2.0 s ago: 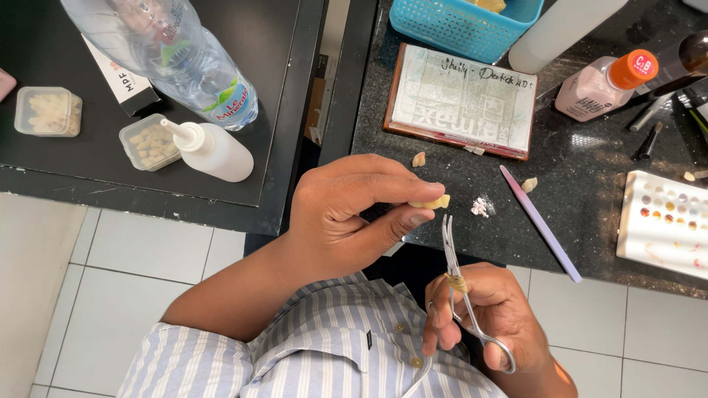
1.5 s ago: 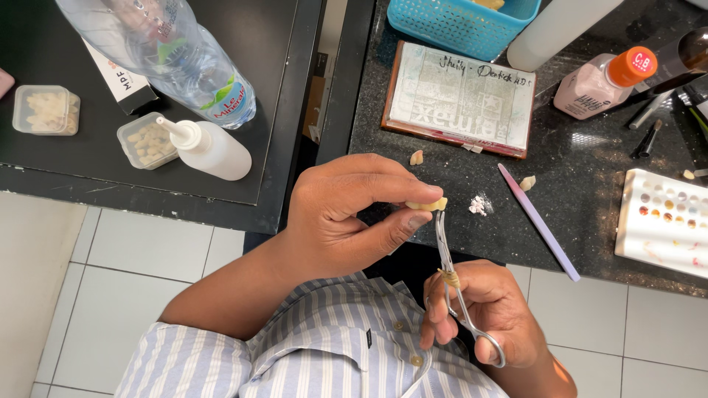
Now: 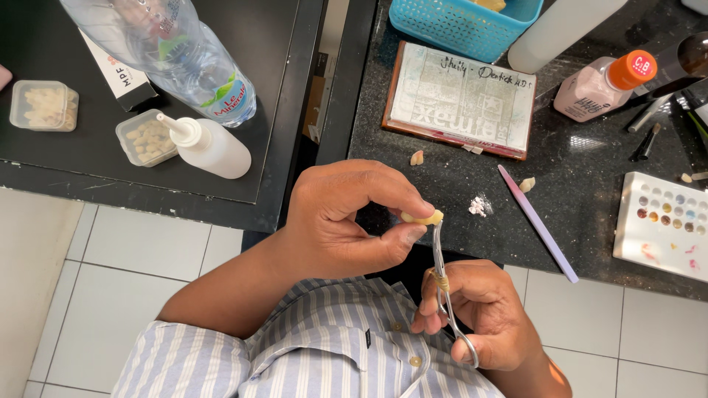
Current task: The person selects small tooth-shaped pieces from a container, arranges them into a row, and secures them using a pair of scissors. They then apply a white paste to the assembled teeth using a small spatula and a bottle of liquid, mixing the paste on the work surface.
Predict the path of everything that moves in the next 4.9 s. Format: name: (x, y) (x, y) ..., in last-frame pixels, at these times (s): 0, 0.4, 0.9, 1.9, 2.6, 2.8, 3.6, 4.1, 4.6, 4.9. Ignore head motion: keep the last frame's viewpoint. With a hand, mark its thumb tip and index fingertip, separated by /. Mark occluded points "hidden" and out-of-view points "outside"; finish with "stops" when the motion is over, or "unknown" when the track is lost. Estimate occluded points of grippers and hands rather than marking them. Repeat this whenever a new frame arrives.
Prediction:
yellowish row of teeth (dental bridge): (425, 218) (426, 223) (430, 215) (428, 159) (436, 181) (419, 148) (413, 155) (512, 292) (510, 296) (505, 281)
metal scissor-like forceps: (444, 289) (436, 290) (433, 285) (400, 228) (399, 229) (389, 205) (390, 193) (473, 303) (477, 308) (476, 294)
left hand: (419, 230)/(421, 208) (419, 234)/(423, 211) (419, 237)/(425, 184) (406, 207)/(433, 209) (404, 230)/(441, 216) (388, 201)/(434, 188) (388, 201)/(430, 199) (465, 311)/(491, 275) (470, 319)/(490, 287) (470, 305)/(487, 277)
right hand: (462, 347)/(429, 311) (445, 348)/(419, 311) (434, 338)/(413, 296) (425, 321)/(436, 301) (547, 248)/(563, 237) (546, 235)/(557, 227) (544, 240)/(566, 236) (517, 321)/(544, 257) (520, 316)/(528, 276) (512, 298)/(520, 260)

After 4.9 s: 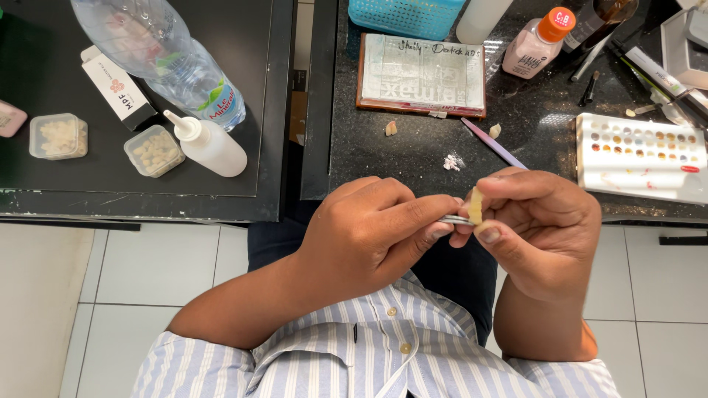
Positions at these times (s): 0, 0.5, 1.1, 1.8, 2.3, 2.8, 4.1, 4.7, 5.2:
yellowish row of teeth (dental bridge): (475, 207) (405, 153) (426, 164) (392, 157) (402, 188) (405, 196) (408, 213) (405, 151) (437, 172)
metal scissor-like forceps: (451, 220) (398, 211) (410, 235) (399, 242) (422, 255) (426, 259) (417, 254) (412, 193) (437, 214)
left hand: (448, 230)/(458, 203) (388, 193)/(425, 188) (396, 200)/(437, 214) (375, 164)/(403, 158) (387, 195)/(408, 181) (394, 207)/(415, 189) (401, 230)/(415, 199) (423, 206)/(418, 195) (441, 230)/(442, 210)
right hand: (485, 222)/(486, 189) (431, 240)/(445, 214) (434, 260)/(393, 212) (403, 300)/(395, 268) (419, 320)/(409, 278) (421, 323)/(411, 281) (389, 275)/(403, 250) (427, 238)/(447, 214) (428, 238)/(429, 222)

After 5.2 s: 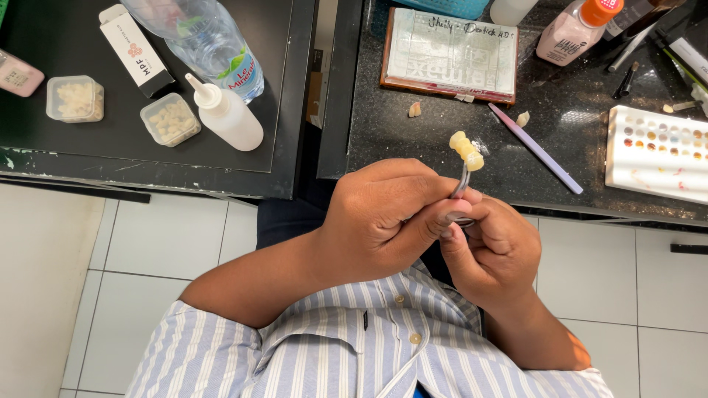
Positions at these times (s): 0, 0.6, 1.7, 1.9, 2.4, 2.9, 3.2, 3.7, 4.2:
yellowish row of teeth (dental bridge): (466, 150) (470, 146) (392, 86) (421, 108) (459, 125) (459, 122) (462, 134) (461, 141) (461, 143)
metal scissor-like forceps: (459, 197) (452, 186) (402, 126) (416, 140) (436, 157) (435, 154) (437, 164) (438, 170) (438, 170)
pink and purple spatula: (535, 148) (535, 148) (532, 146) (598, 120) (624, 135) (651, 150) (668, 160) (582, 187) (568, 190)
white squeeze bottle with nozzle: (512, 11) (512, 11) (512, 11) (512, 11) outside (624, 26) (610, 169) (573, 192) (567, 193)
left hand: (466, 212)/(467, 191) (458, 197)/(468, 170) (403, 138)/(428, 120) (419, 153)/(443, 150) (431, 167)/(453, 172) (429, 166)/(454, 169) (427, 172)/(452, 168) (430, 182)/(453, 177) (431, 182)/(452, 179)
right hand: (445, 223)/(447, 206) (440, 223)/(443, 206) (547, 169)/(560, 169) (612, 139)/(619, 136) (536, 2)/outside (632, 55)/(668, 10) (592, 189)/(617, 142) (568, 201)/(573, 150) (570, 203)/(570, 152)

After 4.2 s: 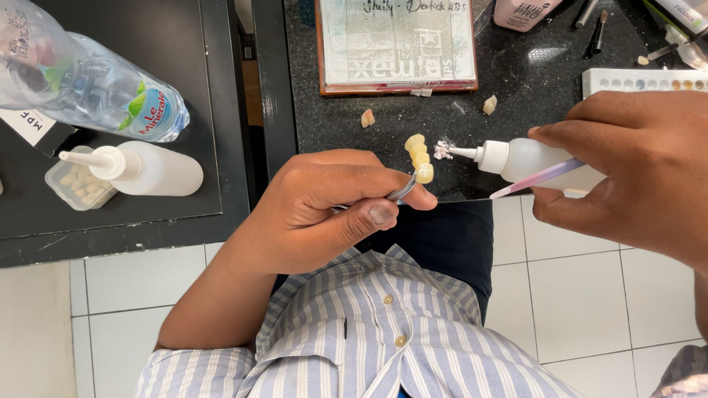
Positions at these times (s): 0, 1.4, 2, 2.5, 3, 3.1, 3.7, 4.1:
yellowish row of teeth (dental bridge): (419, 158) (420, 156) (419, 153) (413, 135) (422, 135) (415, 130) (413, 154) (411, 161)
metal scissor-like forceps: (399, 193) (400, 192) (399, 191) (395, 177) (404, 176) (397, 173) (394, 189) (392, 194)
pink and purple spatula: (545, 175) (534, 179) (604, 137) hidden hidden hidden (487, 151) (506, 164)
white squeeze bottle with nozzle: (542, 163) (534, 162) (579, 146) hidden hidden hidden hidden hidden
left hand: (393, 211)/(417, 200) (397, 212)/(416, 200) (395, 210)/(418, 196) (394, 198)/(420, 184) (403, 196)/(426, 176) (395, 192)/(421, 172) (392, 203)/(413, 195) (387, 208)/(411, 204)
right hand: (548, 182)/(542, 127) (537, 185)/(535, 127) (563, 166)/(567, 105) (539, 10)/outside unknown

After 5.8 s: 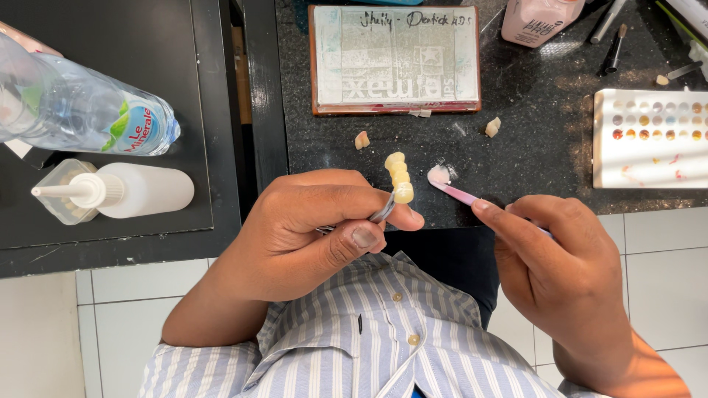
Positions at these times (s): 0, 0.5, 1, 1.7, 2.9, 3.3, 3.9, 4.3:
yellowish row of teeth (dental bridge): (399, 178) (399, 179) (399, 177) (399, 169) (230, 231) (211, 217) (345, 127) (363, 124)
metal scissor-like forceps: (378, 216) (379, 217) (379, 214) (381, 203) (269, 229) (250, 207) (330, 126) (337, 123)
pink and purple spatula: (473, 202) (476, 194) (472, 194) (494, 196) (541, 135) (522, 207) (550, 232) (539, 224)
left hand: (377, 229)/(401, 221) (376, 232)/(401, 222) (376, 227)/(403, 220) (374, 224)/(401, 212) (232, 289)/(256, 254) (230, 260)/(239, 226) (313, 163)/(330, 143) (320, 160)/(340, 138)
right hand: (500, 226)/(482, 203) (507, 221)/(491, 197) (506, 226)/(488, 199) (521, 221)/(507, 194) (552, 171)/(533, 155) (528, 239)/(519, 230) (559, 256)/(549, 248) (549, 246)/(539, 239)

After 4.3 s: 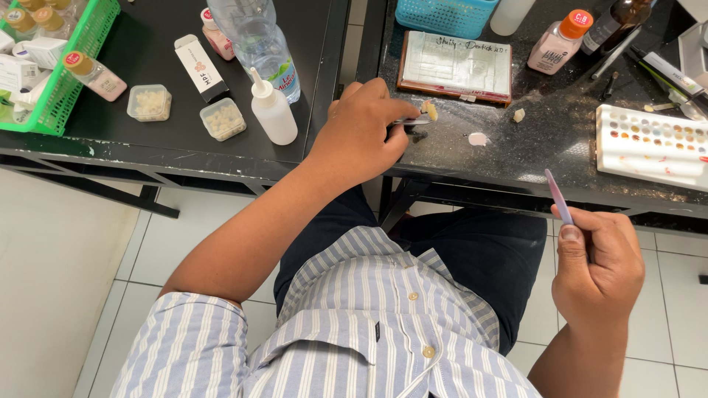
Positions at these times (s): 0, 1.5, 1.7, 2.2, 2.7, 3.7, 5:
pink and purple spatula: (560, 202) (534, 104) (535, 102) (541, 96) (554, 89) (577, 142) (477, 219)
pink powder bottle with white flip cap: (217, 36) (217, 36) (217, 36) (217, 36) (217, 36) (210, 119) (402, 238)
left hand: (396, 132)/(412, 120) (411, 131)/(419, 112) (415, 147)/(425, 115) (106, 81)/(74, 60) (107, 62)/(23, 28) (206, 138)/(189, 100) (407, 262)/(392, 199)
right hand: (568, 221)/(560, 216) (543, 128)/(535, 123) (543, 128)/(535, 120) (549, 123)/(542, 108) (561, 125)/(552, 114) (540, 149)/(534, 146) (511, 234)/(505, 231)

